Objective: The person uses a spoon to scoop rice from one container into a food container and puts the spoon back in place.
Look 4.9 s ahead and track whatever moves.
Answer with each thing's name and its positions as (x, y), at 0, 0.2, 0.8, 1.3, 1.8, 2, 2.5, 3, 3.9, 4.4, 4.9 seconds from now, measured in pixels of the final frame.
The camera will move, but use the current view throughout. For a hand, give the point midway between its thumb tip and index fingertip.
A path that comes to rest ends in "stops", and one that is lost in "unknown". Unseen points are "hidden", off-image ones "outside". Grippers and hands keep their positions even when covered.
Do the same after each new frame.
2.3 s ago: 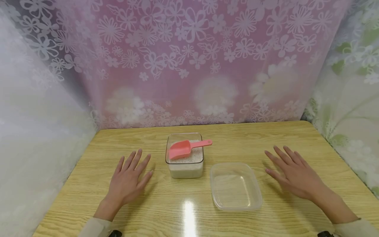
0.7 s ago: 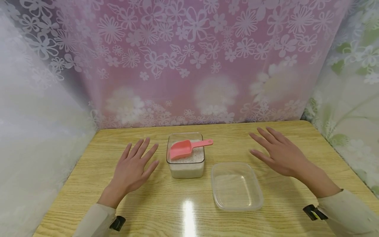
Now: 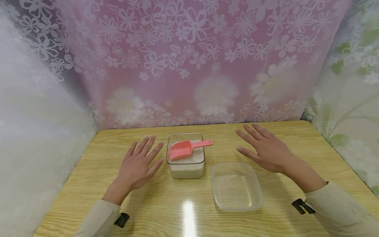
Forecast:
pink plastic scoop: (188, 147) (188, 147) (188, 147) (188, 147) (188, 147) (188, 147) (188, 147) (188, 147) (188, 147) (190, 147) (195, 145)

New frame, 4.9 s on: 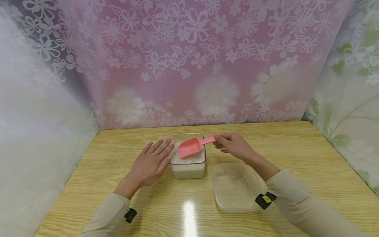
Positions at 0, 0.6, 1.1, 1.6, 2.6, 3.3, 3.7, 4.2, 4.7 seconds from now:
pink plastic scoop: (196, 145) (198, 143) (199, 141) (202, 135) (202, 136) (199, 142) stops
right hand: (217, 138) (219, 134) (219, 131) (221, 123) (211, 128) (210, 131) (213, 130) (215, 131) (219, 134)

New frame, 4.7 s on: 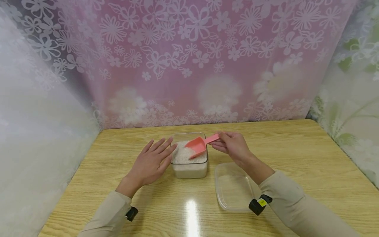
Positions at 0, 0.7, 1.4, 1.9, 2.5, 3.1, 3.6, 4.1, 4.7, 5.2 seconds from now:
pink plastic scoop: (201, 144) (202, 142) (206, 140) (219, 140) (243, 157) (248, 181) (246, 188) (246, 190) stops
right hand: (221, 133) (223, 133) (229, 132) (241, 133) (265, 149) (271, 170) (268, 173) (267, 176) stops

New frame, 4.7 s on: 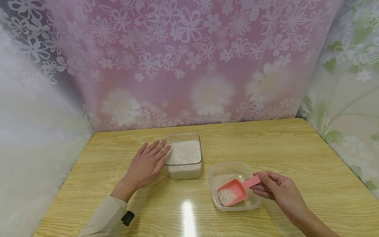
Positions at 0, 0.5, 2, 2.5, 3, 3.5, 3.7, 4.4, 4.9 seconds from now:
pink plastic scoop: (238, 189) (239, 189) (249, 179) (245, 152) (235, 140) (223, 135) (218, 135) (201, 138) (195, 142)
right hand: (259, 174) (260, 174) (268, 164) (270, 140) (260, 129) (246, 124) (240, 123) (221, 124) (211, 127)

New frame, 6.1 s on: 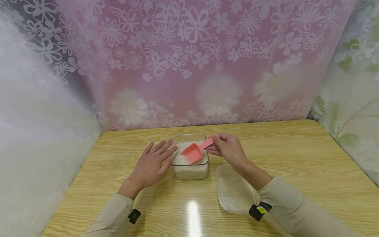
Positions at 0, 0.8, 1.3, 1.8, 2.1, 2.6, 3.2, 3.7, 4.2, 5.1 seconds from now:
pink plastic scoop: (197, 150) (197, 151) (198, 150) (202, 148) (204, 147) (211, 147) (224, 151) (238, 158) (247, 169) (244, 178)
right hand: (214, 137) (216, 138) (219, 139) (223, 138) (225, 138) (233, 138) (245, 143) (261, 151) (270, 161) (267, 167)

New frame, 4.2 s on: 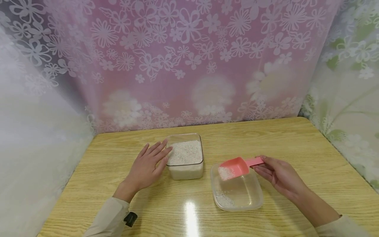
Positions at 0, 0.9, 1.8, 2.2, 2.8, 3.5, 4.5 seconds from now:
pink plastic scoop: (240, 167) (238, 176) (237, 176) (239, 176) (242, 177) (249, 166) (232, 139)
right hand: (263, 158) (260, 165) (257, 164) (260, 162) (262, 162) (271, 153) (256, 129)

